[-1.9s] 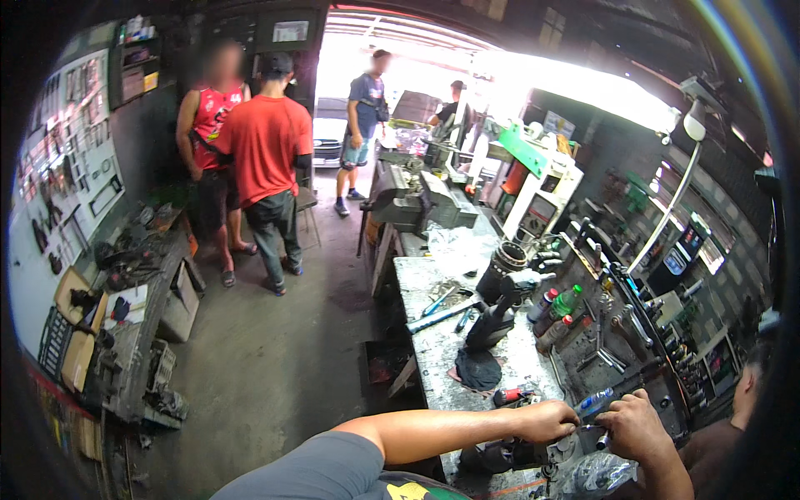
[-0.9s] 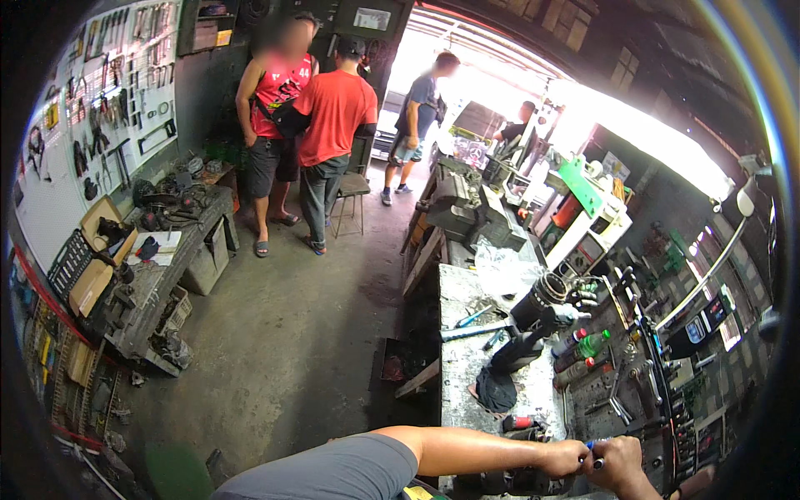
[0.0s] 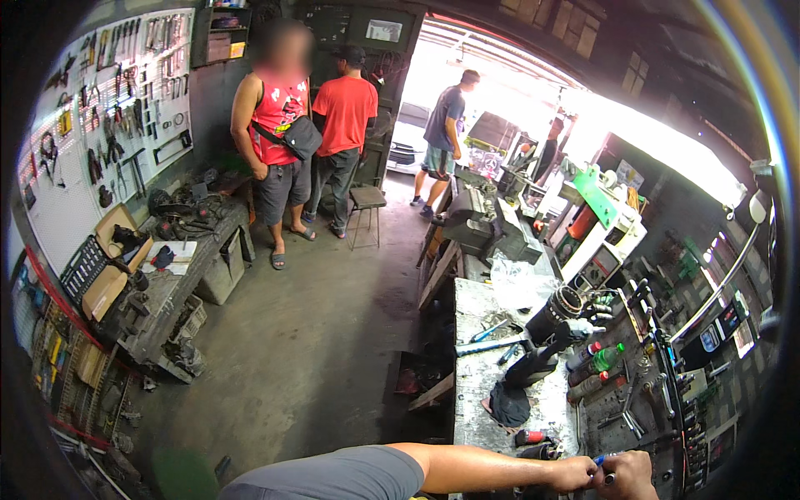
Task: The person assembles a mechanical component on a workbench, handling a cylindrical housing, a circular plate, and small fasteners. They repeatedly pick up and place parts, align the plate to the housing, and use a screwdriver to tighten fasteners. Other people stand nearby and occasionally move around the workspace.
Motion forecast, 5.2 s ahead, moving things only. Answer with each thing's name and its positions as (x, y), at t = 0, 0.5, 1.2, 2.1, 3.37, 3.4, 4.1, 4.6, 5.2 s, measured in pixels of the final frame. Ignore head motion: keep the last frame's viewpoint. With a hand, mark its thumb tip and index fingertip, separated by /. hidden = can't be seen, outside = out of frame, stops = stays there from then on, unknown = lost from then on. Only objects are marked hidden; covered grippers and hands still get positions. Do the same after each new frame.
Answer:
starter motor assembly with round silver end plate: (540, 455) (535, 461) (510, 499) (509, 492) (542, 490) (544, 493) outside outside (540, 497)
chrome socket wrench: (609, 477) (604, 476) outside hidden (594, 498) (595, 499) outside outside (600, 493)
left hand: (589, 482)/(590, 487) (587, 479)/(587, 484) outside/(579, 491) outside/(577, 497) outside/(584, 474) outside/(586, 473) outside/(584, 480) outside/(583, 487) (522, 446)/(549, 425)
right hand: (593, 471)/(600, 471) (600, 463)/(604, 467) outside outside (605, 488)/(602, 483) (605, 489)/(601, 484) (597, 496)/(599, 493) (589, 490)/(601, 492) outside

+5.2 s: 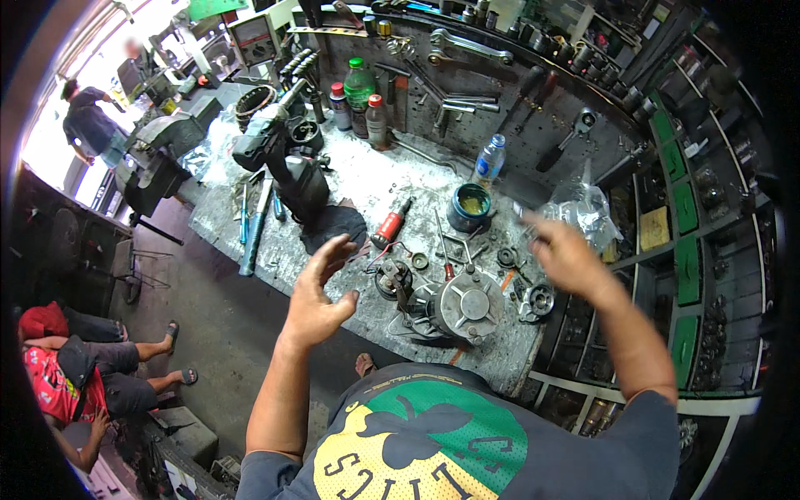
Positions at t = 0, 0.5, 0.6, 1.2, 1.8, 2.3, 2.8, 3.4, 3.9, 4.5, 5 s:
starter motor assembly with round silver end plate: (452, 306) (441, 300) (441, 298) (445, 314) (439, 294) (442, 291) (431, 300) stops
chrome socket wrench: (521, 214) hidden hidden hidden hidden hidden hidden (466, 306) stops
left hand: (357, 297)/(353, 242) (403, 299)/(397, 269) (402, 302)/(393, 272) (359, 339)/(325, 314) (382, 328)/(379, 310) (399, 333)/(394, 321) (377, 364)/(369, 355) (368, 482)/(362, 487) (341, 431)/(330, 430) (339, 439)/(329, 441) (346, 445)/(335, 447)
right hand: (531, 243)/(522, 227) (472, 299)/(469, 278) (475, 300)/(474, 268) (457, 345)/(466, 326) (424, 317)/(414, 306) (427, 310)/(413, 298) (418, 325)/(408, 304) (663, 311)/(645, 306) (509, 173)/(474, 219) (576, 195)/(542, 225) (635, 201)/(598, 240)

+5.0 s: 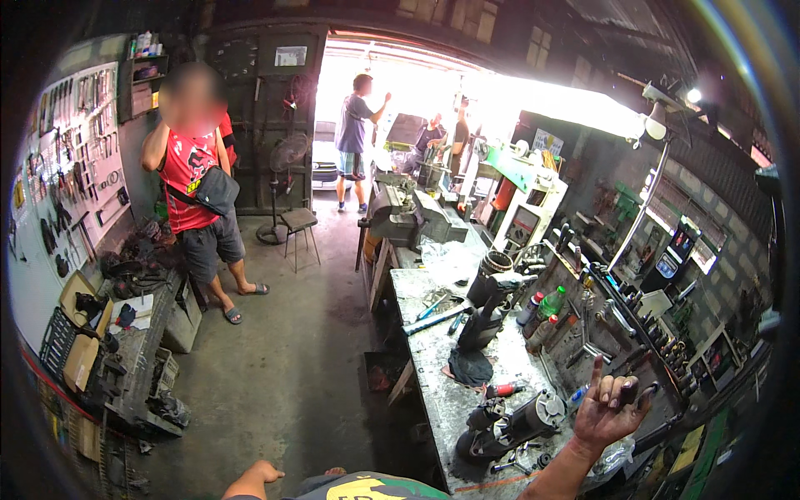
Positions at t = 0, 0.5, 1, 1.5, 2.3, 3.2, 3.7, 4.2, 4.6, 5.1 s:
starter motor assembly with round silver end plate: (514, 427) (514, 427) (514, 427) (514, 427) (514, 427) (514, 427) (522, 417) (523, 418) (535, 413) (535, 413)
left hand: (286, 477)/(272, 469) (280, 486)/(262, 486) (280, 482)/(264, 480) (282, 482)/(268, 478) (283, 486)/(268, 483) (333, 411)/(335, 401) (476, 418)/(484, 408) (464, 415)/(464, 408) (441, 420)/(445, 391) (384, 434)/(382, 410)
right hand: (648, 384)/(627, 383) (649, 379)/(628, 376) (592, 373)/(579, 379) (555, 374)/(551, 381) (549, 375)/(544, 381) (517, 444)/(529, 428) (486, 428)/(497, 414) (503, 468)/(508, 459) (550, 427)/(552, 421) (516, 373)/(514, 372)

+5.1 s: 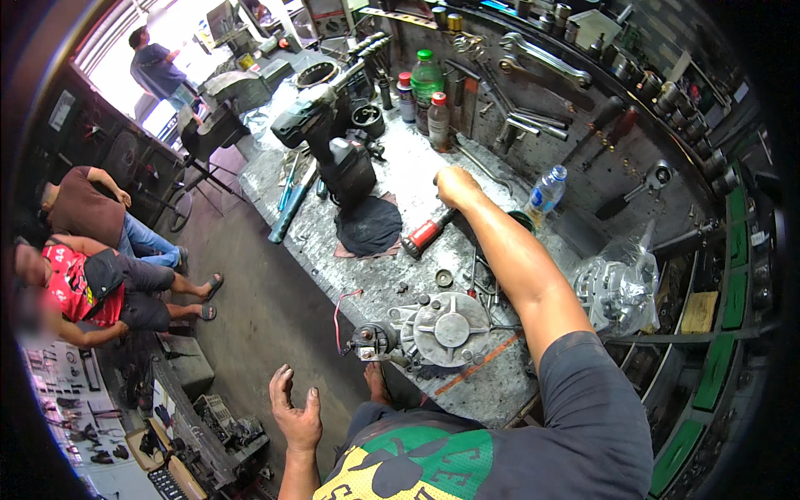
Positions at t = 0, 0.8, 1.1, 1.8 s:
left hand: (311, 392)/(290, 371) (316, 404)/(302, 389) (320, 406)/(309, 392) (408, 347)/(396, 292)
right hand: (443, 187)/(441, 186) (447, 190)/(446, 187) (445, 192)/(442, 192) (378, 366)/(365, 351)

